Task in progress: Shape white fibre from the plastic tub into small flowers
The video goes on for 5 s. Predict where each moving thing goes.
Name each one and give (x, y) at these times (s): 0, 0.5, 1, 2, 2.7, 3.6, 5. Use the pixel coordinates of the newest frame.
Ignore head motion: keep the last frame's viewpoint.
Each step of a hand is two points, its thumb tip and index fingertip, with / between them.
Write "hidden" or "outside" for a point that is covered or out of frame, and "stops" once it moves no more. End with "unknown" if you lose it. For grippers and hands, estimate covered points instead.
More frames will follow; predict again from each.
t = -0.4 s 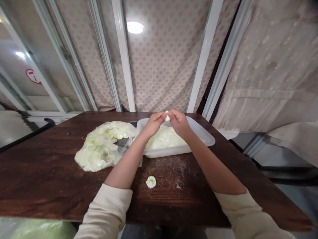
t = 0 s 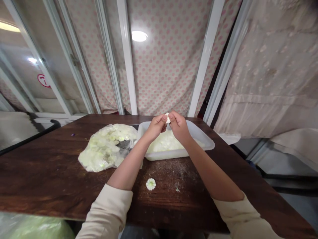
stack of white fabric flower petals: (168, 119) (168, 117) (165, 122) (172, 119) (170, 120) (166, 124) (163, 126)
left hand: (168, 115)/(166, 123) (169, 115)/(165, 119) (166, 115)/(164, 123) (173, 113)/(167, 123) (169, 113)/(165, 123) (167, 122)/(163, 127) (167, 125)/(165, 130)
right hand: (171, 114)/(172, 123) (172, 115)/(173, 122) (166, 118)/(169, 126) (175, 115)/(175, 126) (173, 116)/(175, 126) (169, 121)/(169, 126) (167, 126)/(166, 130)

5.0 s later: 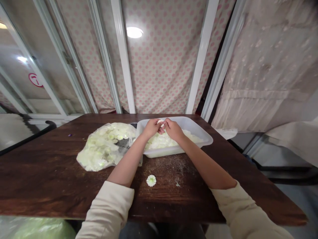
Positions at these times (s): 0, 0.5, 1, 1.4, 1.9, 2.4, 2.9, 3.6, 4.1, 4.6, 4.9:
left hand: (165, 122)/(164, 127) (164, 122)/(163, 125) (163, 123)/(160, 128) (165, 119)/(162, 126) (164, 121)/(160, 127) (164, 117)/(162, 125) (163, 120)/(160, 127) (163, 121)/(160, 127) (161, 117)/(160, 127) (162, 120)/(159, 126) (163, 119)/(159, 127)

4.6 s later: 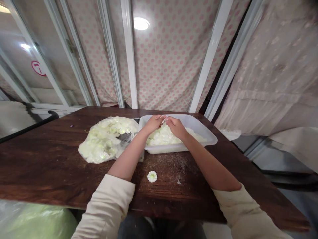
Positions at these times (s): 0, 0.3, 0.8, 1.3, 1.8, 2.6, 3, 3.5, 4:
right hand: (166, 119)/(168, 126) (166, 119)/(167, 123) (171, 118)/(171, 124) (166, 119)/(168, 123) (173, 117)/(173, 120) (168, 118)/(170, 120) (169, 117)/(169, 123) (167, 118)/(169, 122) (169, 116)/(169, 123)

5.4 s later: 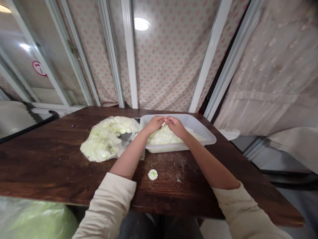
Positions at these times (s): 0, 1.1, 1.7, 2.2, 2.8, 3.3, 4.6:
right hand: (165, 120)/(167, 125) (173, 118)/(177, 122) (172, 117)/(178, 117) (169, 116)/(168, 121) (171, 118)/(173, 120) (167, 118)/(169, 125) (166, 119)/(168, 124)

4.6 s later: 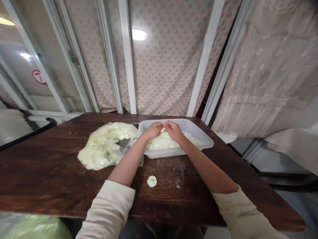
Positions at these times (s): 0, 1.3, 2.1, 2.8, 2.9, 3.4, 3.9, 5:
right hand: (164, 124)/(166, 129) (169, 124)/(171, 124) (163, 125)/(164, 127) (163, 125)/(165, 127) (163, 125)/(165, 128) (165, 125)/(166, 128) (168, 123)/(170, 126) (165, 125)/(166, 128)

